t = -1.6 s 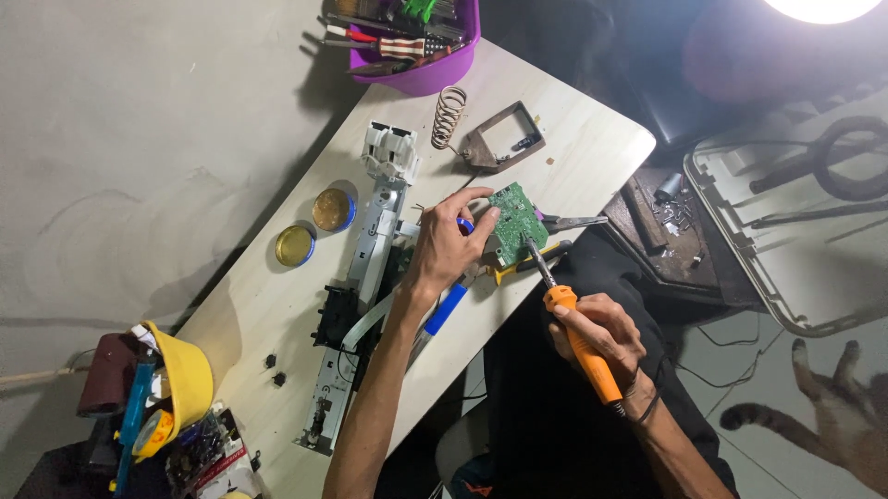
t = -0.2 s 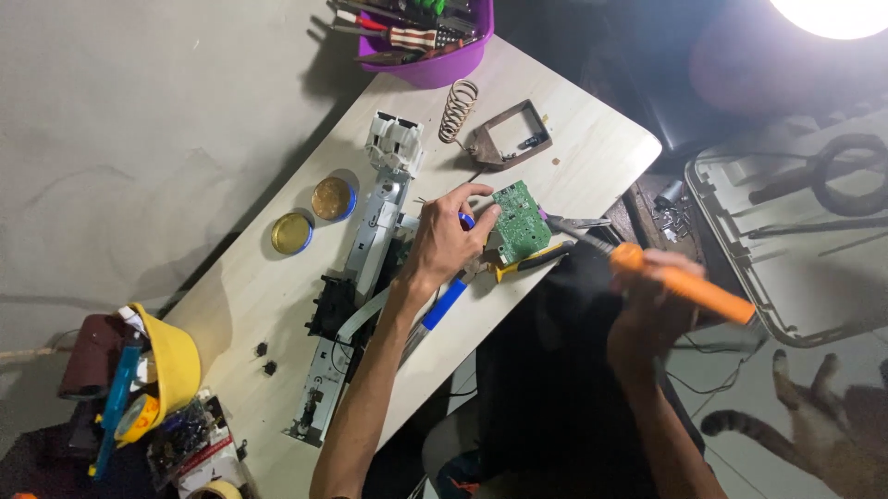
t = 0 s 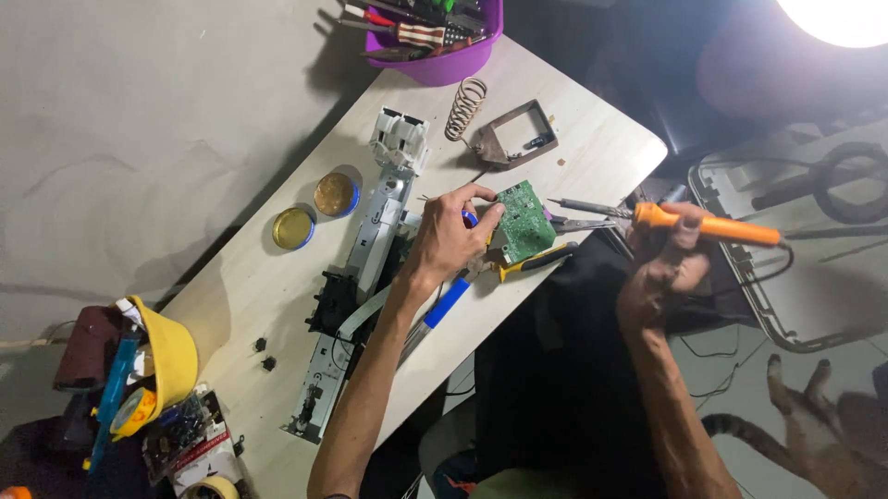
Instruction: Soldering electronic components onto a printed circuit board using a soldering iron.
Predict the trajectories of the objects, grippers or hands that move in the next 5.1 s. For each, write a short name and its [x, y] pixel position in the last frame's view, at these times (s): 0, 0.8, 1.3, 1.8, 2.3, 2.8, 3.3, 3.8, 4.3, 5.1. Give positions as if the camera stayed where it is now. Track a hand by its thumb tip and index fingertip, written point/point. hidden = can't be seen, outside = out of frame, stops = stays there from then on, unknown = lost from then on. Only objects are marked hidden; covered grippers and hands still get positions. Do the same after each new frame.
orange soldering iron: [669, 219] [602, 292] [556, 323] [546, 328] [539, 321] stops
right hand: [699, 218]/[664, 206] [577, 297]/[594, 282] [543, 336]/[533, 332] [540, 348]/[516, 336] [535, 342]/[505, 326] stops

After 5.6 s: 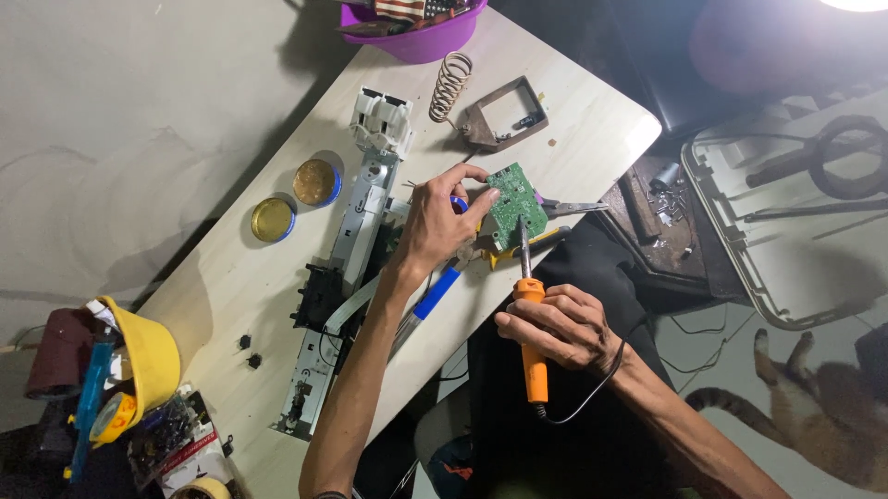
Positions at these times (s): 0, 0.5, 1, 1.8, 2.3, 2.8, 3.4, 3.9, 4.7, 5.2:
orange soldering iron: [531, 313] [535, 314] [534, 313] [589, 295] [599, 291] [599, 291] [598, 289] [610, 271] [605, 272] [602, 273]
right hand: [526, 339]/[498, 323] [530, 341]/[502, 325] [537, 341]/[499, 323] [571, 306]/[590, 288] [588, 300]/[606, 276] [589, 292]/[610, 272] [590, 296]/[609, 278] [615, 281]/[616, 259] [610, 281]/[613, 258] [606, 279]/[611, 256]

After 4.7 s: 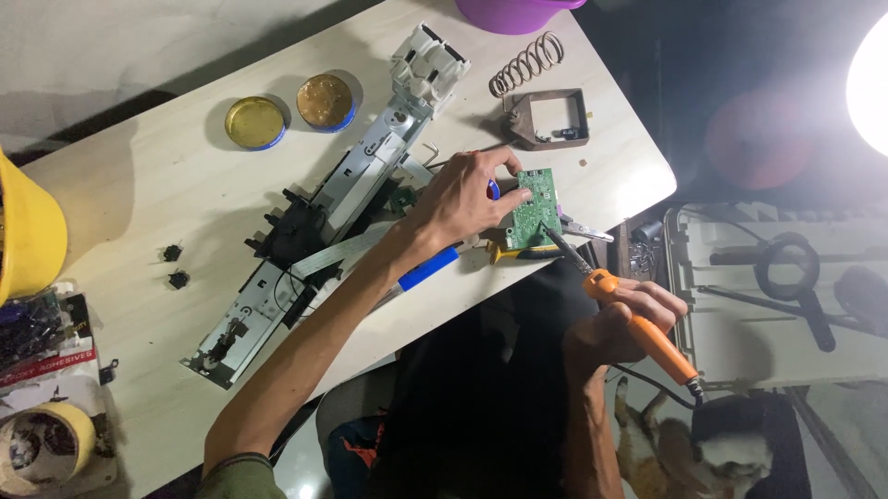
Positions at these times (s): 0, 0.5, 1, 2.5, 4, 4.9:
right hand: [625, 312]/[626, 292] [622, 309]/[628, 289] [628, 308]/[630, 288] [629, 311]/[632, 286] [635, 306]/[638, 286] [641, 307]/[642, 282]

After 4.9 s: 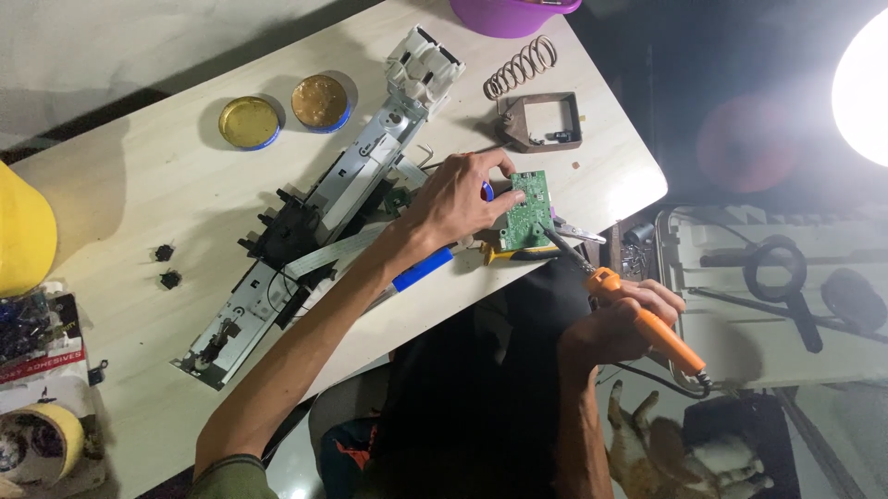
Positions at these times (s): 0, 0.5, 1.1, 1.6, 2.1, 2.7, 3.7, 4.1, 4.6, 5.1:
right hand: [634, 308]/[634, 284] [633, 303]/[636, 283] [634, 299]/[641, 281] [636, 303]/[637, 281] [634, 297]/[637, 281] [645, 282]/[654, 275] [644, 262]/[658, 271] [655, 279]/[655, 272] [653, 282]/[650, 272] [658, 292]/[645, 277]

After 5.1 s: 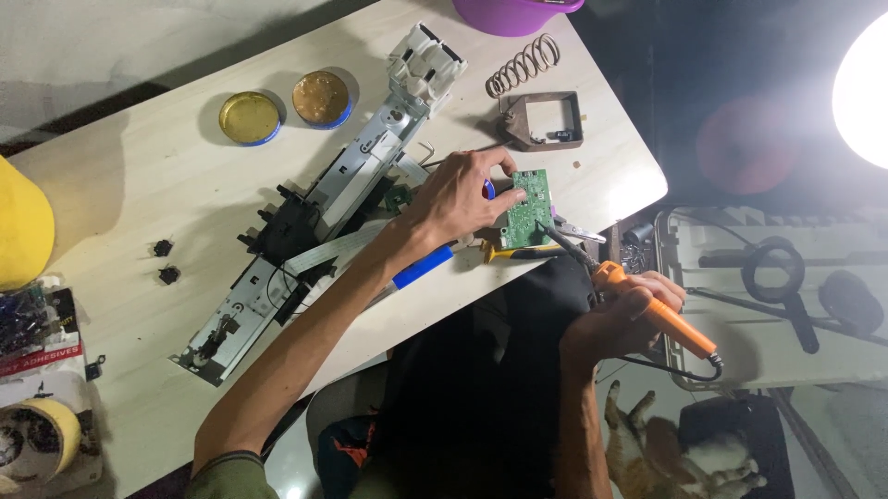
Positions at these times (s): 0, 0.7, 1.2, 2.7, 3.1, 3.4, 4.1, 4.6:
orange soldering iron: [629, 290] [629, 289] [628, 289] [632, 288] [653, 261] stops
right hand: [658, 292]/[645, 277] [654, 284]/[653, 275] [652, 291]/[640, 275] [655, 273]/[634, 277] [656, 248]/[669, 239] [683, 252]/[653, 252] [662, 240]/[655, 240] [670, 240]/[659, 242]

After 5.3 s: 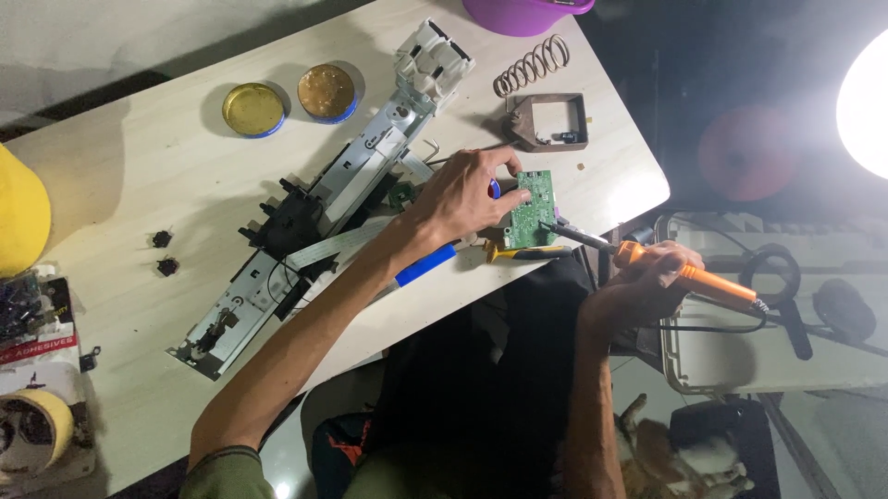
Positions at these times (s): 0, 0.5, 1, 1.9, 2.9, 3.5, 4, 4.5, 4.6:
orange soldering iron: [652, 261] [653, 265] [650, 264] [654, 291] [661, 296] [670, 301] [673, 306] [668, 302] [668, 300]
blue and silver desoldering pump: [394, 281] [394, 281] [394, 281] [394, 281] [393, 285] [384, 306] [377, 286] [398, 260] [403, 235]
small blue solder wire spool: [494, 189] [495, 188] [494, 190] [431, 221] [406, 257] [406, 257] [406, 257] hidden hidden
left hand: [520, 193]/[519, 175] [521, 192]/[520, 175] [524, 191]/[523, 174] [445, 198]/[439, 203] [429, 282]/[419, 254] [400, 318]/[392, 290] [357, 277]/[388, 302] [401, 249]/[415, 229] [406, 215]/[415, 192]
right hand: [682, 255]/[654, 254] [679, 253]/[657, 254] [692, 265]/[669, 265] [683, 288]/[654, 285] [694, 301]/[656, 289] [702, 306]/[662, 292] [706, 311]/[664, 296] [700, 303]/[661, 294] [701, 304]/[661, 295]

